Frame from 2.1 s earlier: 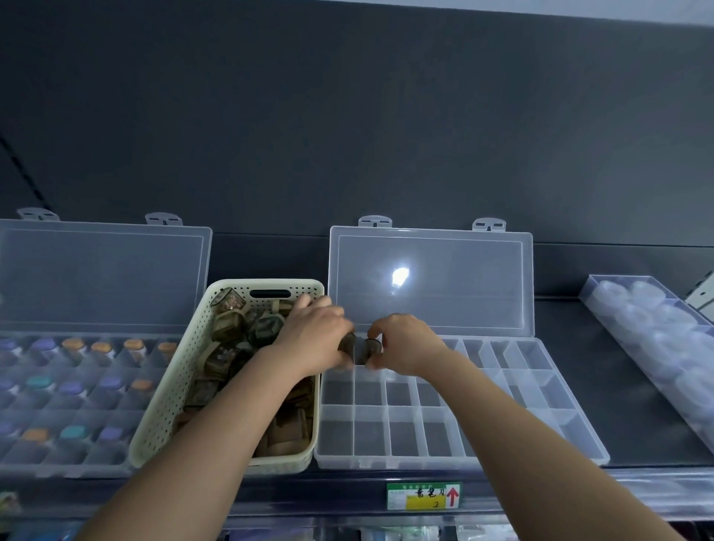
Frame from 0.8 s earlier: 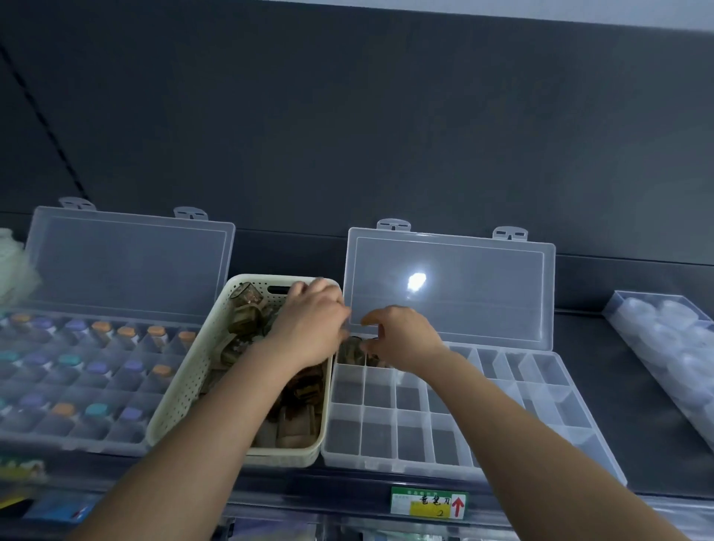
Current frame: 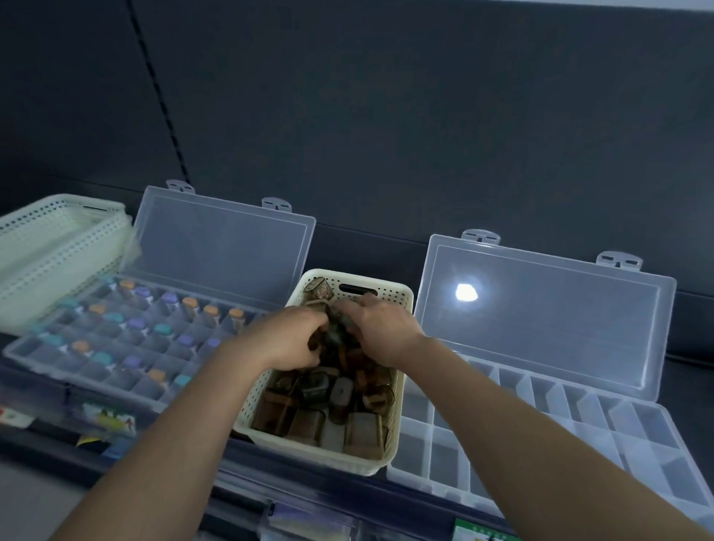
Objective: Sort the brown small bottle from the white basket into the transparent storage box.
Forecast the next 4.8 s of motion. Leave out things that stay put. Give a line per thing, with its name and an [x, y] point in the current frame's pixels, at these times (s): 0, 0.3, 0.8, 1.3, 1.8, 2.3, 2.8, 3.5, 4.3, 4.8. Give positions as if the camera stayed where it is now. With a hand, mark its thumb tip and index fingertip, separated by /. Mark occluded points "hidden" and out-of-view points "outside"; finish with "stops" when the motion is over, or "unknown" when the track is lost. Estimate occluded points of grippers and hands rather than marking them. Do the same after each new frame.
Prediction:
small olive-brown translucent bottle: hidden [325, 329] [451, 332] [501, 374] [496, 382] [491, 385] stops
small green translucent bottle: hidden [356, 322] [485, 323] [546, 386] [530, 394] [523, 397] stops
small brown translucent bottle: hidden hidden hidden hidden hidden hidden hidden [338, 342] [526, 341] [579, 389]
small brown translucent bottle: hidden hidden hidden hidden hidden hidden hidden [368, 335] [554, 338] [606, 394]
left hand: [319, 358]/[324, 334] [325, 351]/[336, 312] [451, 349]/[456, 309] [490, 382]/[493, 354] [492, 392]/[483, 363] [465, 353]/[463, 330] [335, 405]/[337, 369] [354, 366]/[355, 335] [534, 360]/[535, 336] [585, 401]/[574, 375]
right hand: [354, 325]/[332, 298] [363, 330]/[344, 301] [475, 331]/[477, 300] [528, 387]/[524, 356] [505, 398]/[509, 367] [477, 367]/[477, 344] [371, 355]/[370, 338] [374, 330]/[380, 321] [557, 354]/[555, 314] [611, 403]/[600, 366]

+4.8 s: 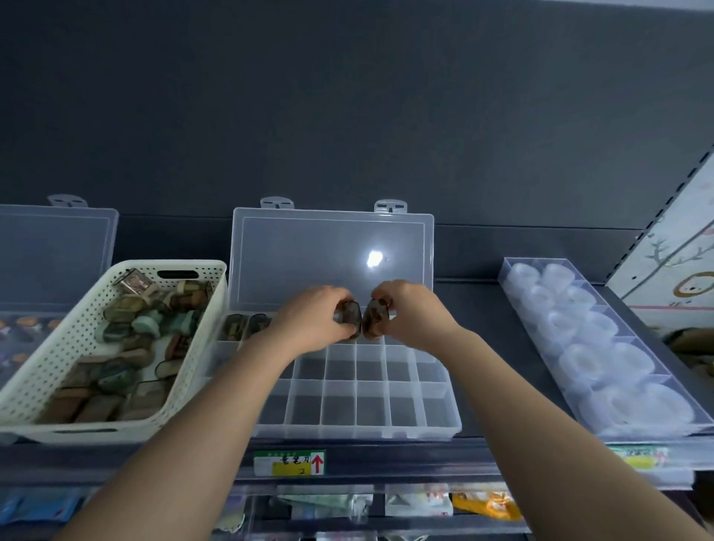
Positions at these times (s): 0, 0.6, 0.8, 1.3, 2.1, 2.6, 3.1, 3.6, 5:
small brown translucent bottle: [376, 317] [373, 329] stops
small green translucent bottle: hidden hidden hidden hidden hidden [133, 353] [198, 286] [372, 299] [397, 329]
small olive-brown translucent bottle: hidden hidden hidden hidden hidden [158, 348] [246, 280] [409, 294] [420, 332]
left hand: [357, 326]/[354, 307] [341, 322]/[345, 303] [344, 332]/[344, 315] [346, 329]/[344, 310] [106, 385]/[112, 370] [128, 357]/[150, 328] [198, 299]/[211, 265] [376, 311]/[377, 279] [405, 331]/[386, 322]
right hand: [376, 322]/[372, 295] [371, 336]/[369, 316] [366, 330]/[371, 325] [367, 329]/[366, 321] [162, 360]/[167, 359] [150, 344]/[141, 338] [255, 292]/[244, 257] [413, 306]/[407, 272] [424, 325]/[426, 323]

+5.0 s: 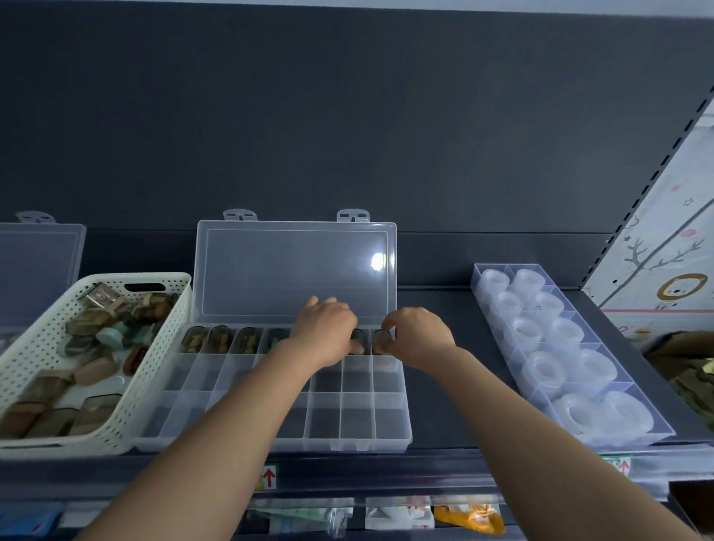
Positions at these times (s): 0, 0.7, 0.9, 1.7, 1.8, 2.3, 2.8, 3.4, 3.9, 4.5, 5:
small brown translucent bottle: hidden hidden hidden [32, 428] [39, 427] [93, 364] [151, 346] [160, 366] [166, 371] hidden hidden
small brown translucent bottle: hidden hidden hidden [84, 380] [85, 362] [148, 317] [192, 344] [205, 368] [203, 372] hidden hidden
small brown translucent bottle: hidden hidden hidden hidden hidden hidden hidden hidden hidden [3, 422] [28, 380]
small brown translucent bottle: hidden hidden hidden hidden hidden hidden hidden hidden hidden [83, 398] [73, 386]
left hand: [365, 340]/[348, 331] [112, 353]/[130, 352] [51, 384]/[76, 380] [74, 435]/[75, 414] [80, 431]/[87, 413] [118, 340]/[134, 328] [168, 363]/[175, 332] [181, 383]/[186, 348] [180, 379]/[188, 353] [32, 381]/[47, 381] [62, 363]/[67, 361]
right hand: [384, 335]/[388, 332] [177, 347]/[182, 335] [105, 372]/[112, 362] [75, 380]/[98, 367] [80, 361]/[89, 343] [157, 336]/[141, 301] [185, 358]/[203, 336] [194, 381]/[221, 358] [194, 383]/[215, 356] [95, 387]/[117, 361] [90, 396]/[121, 366]

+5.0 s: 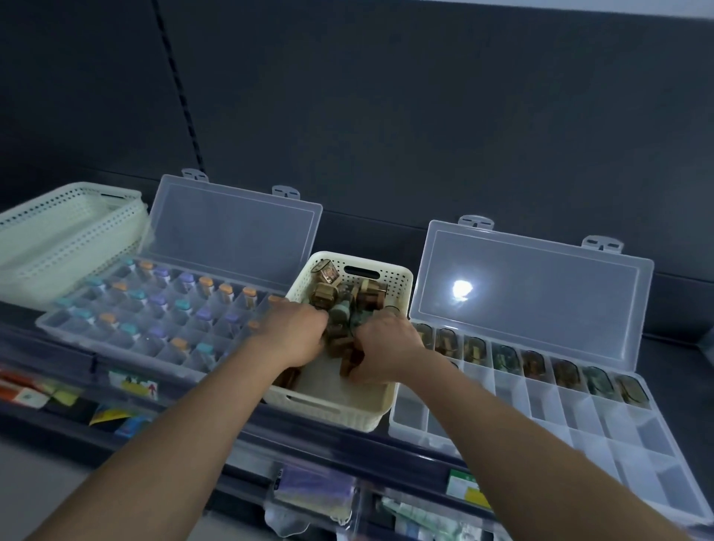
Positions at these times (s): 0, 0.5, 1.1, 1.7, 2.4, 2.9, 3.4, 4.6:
small brown translucent bottle: [317, 344] [345, 312] [489, 354] [483, 375] [479, 386] stops
small brown translucent bottle: [351, 359] [382, 319] [528, 363] [526, 387] [509, 394] stops
small brown translucent bottle: hidden [284, 371] [284, 371] [284, 371] [284, 371] [295, 364] [306, 357] [497, 325]
small brown translucent bottle: hidden hidden hidden hidden hidden [344, 349] [328, 332] [543, 344]
left hand: [318, 330]/[317, 329] [342, 320]/[360, 293] [499, 372]/[491, 339] [488, 394]/[482, 355] [457, 364]/[448, 334] [284, 364]/[298, 354] [306, 376]/[312, 357] [502, 336]/[510, 296]
right hand: [345, 368]/[363, 346] [368, 332]/[367, 314] [512, 370]/[524, 338] [503, 400]/[507, 371] [468, 373]/[470, 356] [344, 356]/[348, 344] [323, 328]/[334, 312] [535, 353]/[542, 328]

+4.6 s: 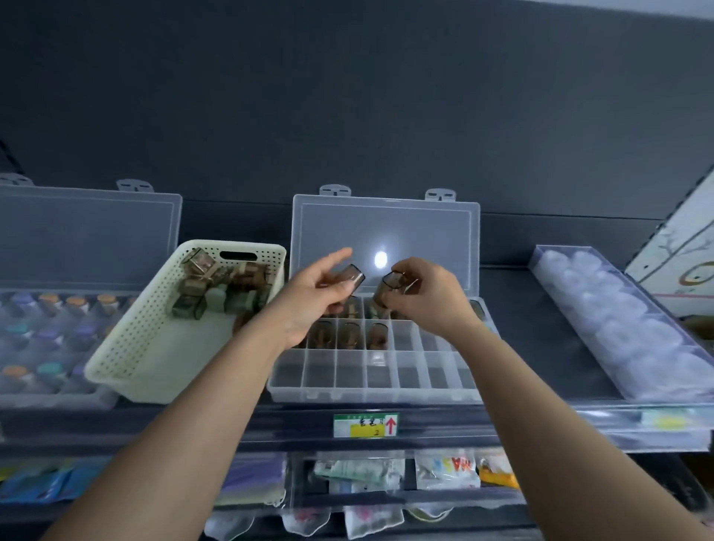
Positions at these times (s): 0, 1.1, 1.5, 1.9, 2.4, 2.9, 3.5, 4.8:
small brown translucent bottle: [347, 278] [407, 321] [404, 333] [402, 334] [409, 335] [417, 337] stops
small brown translucent bottle: [393, 287] [428, 335] stops
small olive-brown translucent bottle: hidden hidden hidden hidden hidden hidden [203, 263] [441, 311]
small green translucent bottle: hidden hidden hidden hidden hidden [220, 294] [224, 282] [483, 309]
left hand: [352, 287]/[356, 250] [415, 336]/[420, 301] [417, 351]/[410, 323] [413, 337]/[409, 312] [243, 306]/[255, 298] [185, 285]/[197, 277] [186, 245]/[190, 241] [470, 326]/[455, 303]
right hand: [383, 295]/[389, 273] [438, 333]/[431, 327] [437, 332]/[431, 329] [432, 327]/[426, 324] [297, 310]/[291, 300] [214, 295]/[219, 280] [208, 303]/[219, 273] [473, 321]/[492, 301]

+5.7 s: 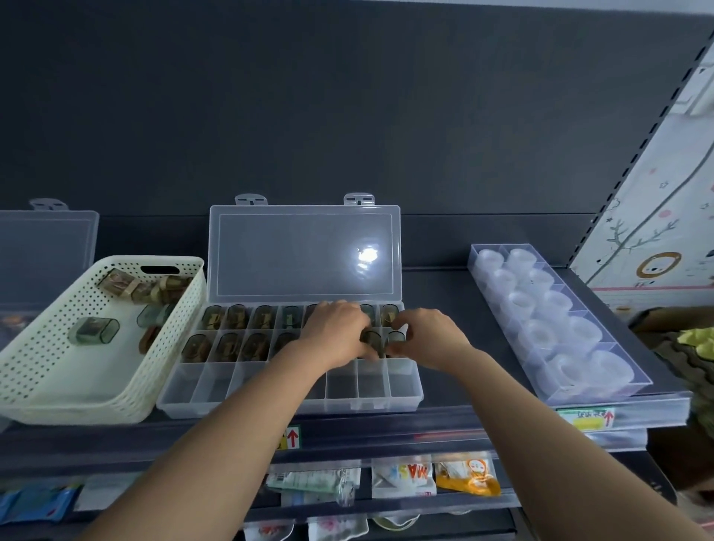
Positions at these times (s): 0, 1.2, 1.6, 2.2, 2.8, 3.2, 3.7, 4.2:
small green translucent bottle: [95, 331] hidden [116, 326] [140, 290] [184, 361] [182, 376] [191, 381] [188, 384]
small green translucent bottle: [153, 316] [135, 314] [148, 319] [173, 277] [209, 368] [219, 376] [220, 380] [219, 383]
left hand: [383, 349]/[364, 335] [81, 327]/[99, 321] [94, 317]/[111, 312] [146, 305]/[144, 267] [175, 376]/[195, 332] [178, 390]/[191, 351] [191, 388]/[197, 357] [179, 389]/[192, 366]
right hand: [383, 346]/[391, 328] [132, 311]/[150, 303] [148, 318]/[159, 301] [164, 290]/[177, 261] [201, 378]/[196, 347] [216, 384]/[212, 358] [214, 383]/[216, 364] [208, 381]/[218, 368]

